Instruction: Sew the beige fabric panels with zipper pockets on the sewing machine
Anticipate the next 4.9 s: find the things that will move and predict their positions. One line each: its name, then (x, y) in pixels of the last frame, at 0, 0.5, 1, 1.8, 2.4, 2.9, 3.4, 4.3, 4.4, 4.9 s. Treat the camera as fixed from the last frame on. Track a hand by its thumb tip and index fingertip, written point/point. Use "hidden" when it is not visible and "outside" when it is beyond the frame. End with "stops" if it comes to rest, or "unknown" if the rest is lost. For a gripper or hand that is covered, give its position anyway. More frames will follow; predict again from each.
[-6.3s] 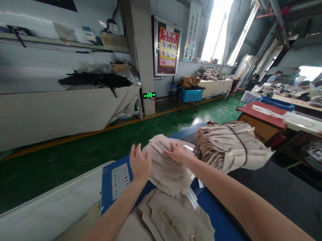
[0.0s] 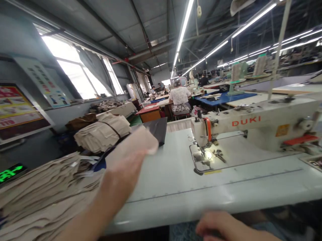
beige zipper pocket panel: (128, 153) (168, 187) (174, 171) (176, 173) (176, 173) (176, 173) (176, 173) (177, 168) stops
small white label: hidden hidden hidden hidden hidden (113, 183) (115, 172) (193, 163) stops
left hand: (138, 165)/(146, 155) (191, 191)/(193, 182) (192, 170)/(189, 161) (119, 174)/(122, 175) (114, 180)/(118, 182) (114, 182)/(116, 182) (114, 172)/(116, 173) (192, 162)/(194, 167) (193, 161)/(195, 165) (193, 164)/(200, 168)
right hand: (202, 218)/(199, 208) (216, 186)/(207, 186) (205, 181)/(203, 183) (205, 167)/(205, 172) (206, 168)/(206, 172) (205, 167)/(205, 171) (204, 170)/(201, 174) (214, 168)/(215, 168) (220, 166)/(223, 170) (209, 187)/(204, 182)

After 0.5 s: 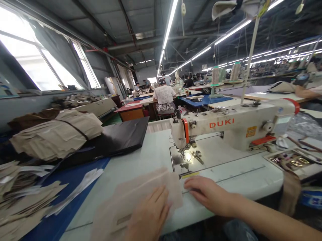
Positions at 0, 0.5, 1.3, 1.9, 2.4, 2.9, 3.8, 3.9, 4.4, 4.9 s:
beige zipper pocket panel: (136, 204) (146, 181) (147, 184) (147, 184) (147, 184) (147, 184) (150, 177) (151, 177) (150, 175) (151, 173)
small white label: hidden hidden hidden hidden (63, 204) (66, 189) (170, 168) stops
left hand: (165, 202)/(168, 190) (169, 176)/(168, 165) (75, 190)/(80, 191) (65, 200)/(72, 201) (63, 203)/(69, 202) (64, 189)/(69, 190) (169, 167)/(171, 172) (170, 166)/(172, 170) (170, 170)/(177, 173) (172, 171)/(178, 173)
right hand: (192, 193)/(183, 194) (182, 188)/(179, 190) (182, 173)/(182, 177) (183, 173)/(183, 178) (182, 172)/(182, 177) (180, 176)/(178, 180) (191, 172)/(192, 172) (197, 170)/(200, 173) (185, 194)/(181, 188) (184, 189)/(181, 184)

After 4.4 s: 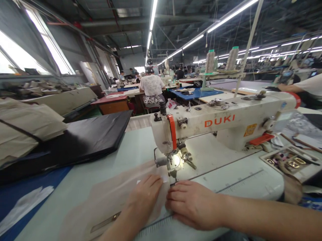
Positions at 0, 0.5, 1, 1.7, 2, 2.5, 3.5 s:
beige zipper pocket panel: (118, 204) (122, 200) (121, 199) (122, 199) (126, 189) (132, 182) (131, 183)
small white label: (152, 180) (154, 177) (154, 178) (153, 177) (157, 167) (161, 162) (161, 162)
left hand: (153, 184)/(164, 186) (156, 185)/(165, 185) (154, 186)/(165, 185) (160, 194)/(165, 180) (164, 181)/(169, 172) (167, 175)/(171, 165) (167, 174)/(172, 165)
right hand: (173, 220)/(168, 209) (172, 211)/(167, 203) (173, 209)/(168, 204) (170, 186)/(170, 183) (172, 176)/(174, 175) (173, 170)/(176, 171) (175, 171)/(176, 172)

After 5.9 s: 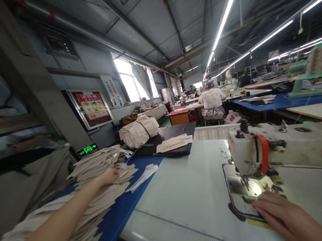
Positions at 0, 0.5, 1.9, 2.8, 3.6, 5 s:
beige zipper pocket panel: (113, 177) hidden (201, 198) (204, 200) (203, 201) (198, 194)
small white label: hidden hidden hidden hidden (141, 180) (230, 191)
right hand: (258, 211)/(251, 211) (258, 209)/(251, 208) (254, 230)/(240, 227) (254, 232)/(239, 224) (254, 234)/(239, 226) (255, 228)/(249, 226)

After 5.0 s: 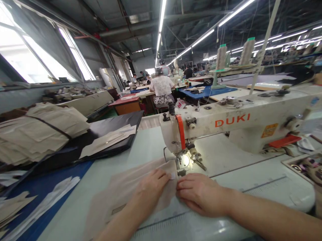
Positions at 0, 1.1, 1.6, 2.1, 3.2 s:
beige zipper pocket panel: (133, 195) (135, 191) (135, 191) (134, 192) (141, 180)
small white label: (167, 176) (162, 173) (163, 173) (163, 173) (169, 164)
left hand: (163, 179)/(171, 181) (167, 176)/(175, 176) (169, 176)/(175, 175) (170, 185)/(176, 173) (177, 174)/(181, 164)
right hand: (181, 201)/(178, 202) (181, 201)/(179, 200) (180, 180)/(181, 180) (178, 178)/(180, 178) (184, 167)/(184, 170)

